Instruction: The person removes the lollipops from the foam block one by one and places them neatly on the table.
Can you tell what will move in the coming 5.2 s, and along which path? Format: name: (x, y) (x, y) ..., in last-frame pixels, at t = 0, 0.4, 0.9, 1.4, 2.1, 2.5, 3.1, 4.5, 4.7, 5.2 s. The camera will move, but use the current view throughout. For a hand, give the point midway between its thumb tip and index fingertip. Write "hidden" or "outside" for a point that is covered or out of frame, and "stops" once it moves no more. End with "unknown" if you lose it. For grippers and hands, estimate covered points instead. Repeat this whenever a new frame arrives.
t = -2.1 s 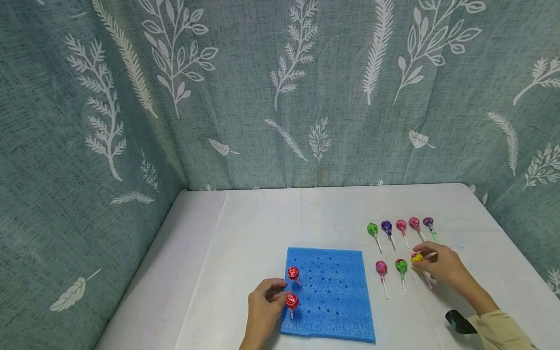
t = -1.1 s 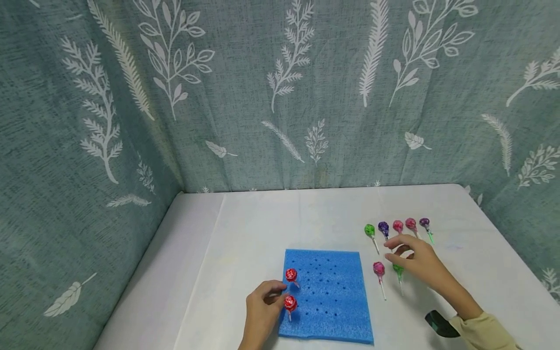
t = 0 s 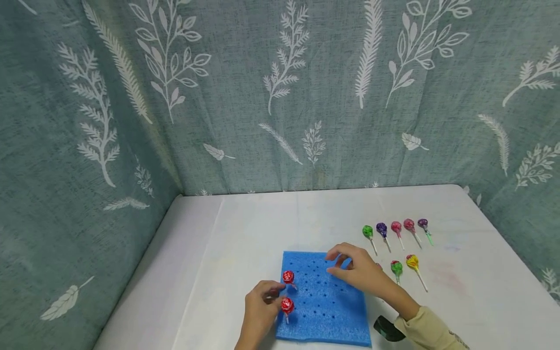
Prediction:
red lollipop: (288, 277) (288, 277) (285, 280) (287, 278) (294, 276) (298, 267) (323, 256) (365, 246) (370, 246) (383, 245)
right hand: (319, 264) (295, 272) (276, 280) (277, 278) (283, 275) (289, 267) (312, 256) (356, 245) (360, 244) (372, 243)

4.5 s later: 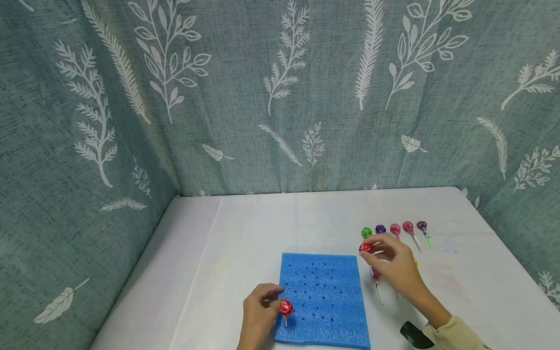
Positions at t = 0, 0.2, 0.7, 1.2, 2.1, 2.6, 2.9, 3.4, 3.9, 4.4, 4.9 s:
red lollipop: (365, 248) (370, 248) (382, 247) (394, 249) (412, 249) (418, 250) (420, 251) (423, 255) (424, 258) (424, 261) (426, 263)
right hand: (356, 247) (360, 246) (372, 245) (383, 246) (400, 246) (407, 247) (409, 248) (412, 252) (413, 257) (417, 260) (416, 254)

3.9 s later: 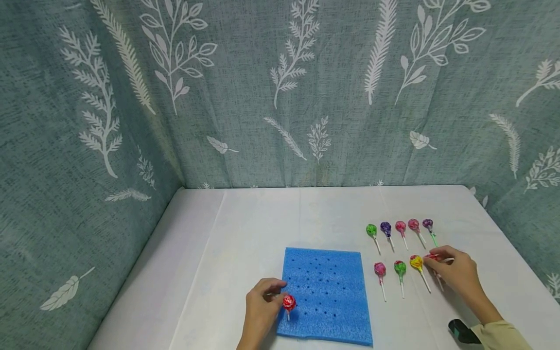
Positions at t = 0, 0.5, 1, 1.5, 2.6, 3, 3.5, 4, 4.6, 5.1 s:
right hand: (419, 255) (422, 259) (422, 252) (405, 246) (347, 268) (333, 275) (318, 286) (304, 296) (286, 304) (273, 305)

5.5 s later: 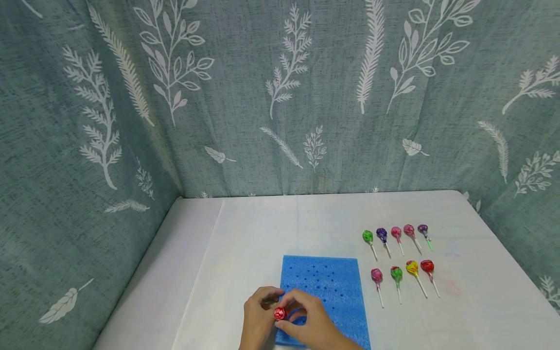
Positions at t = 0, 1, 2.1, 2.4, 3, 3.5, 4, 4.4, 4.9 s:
red lollipop: (280, 313) (306, 289) (353, 267) (365, 261) (388, 253) (398, 249) (409, 247) (417, 245) (428, 245)
right hand: (270, 312) (295, 286) (344, 265) (356, 259) (378, 251) (388, 247) (399, 243) (407, 240) (416, 240)

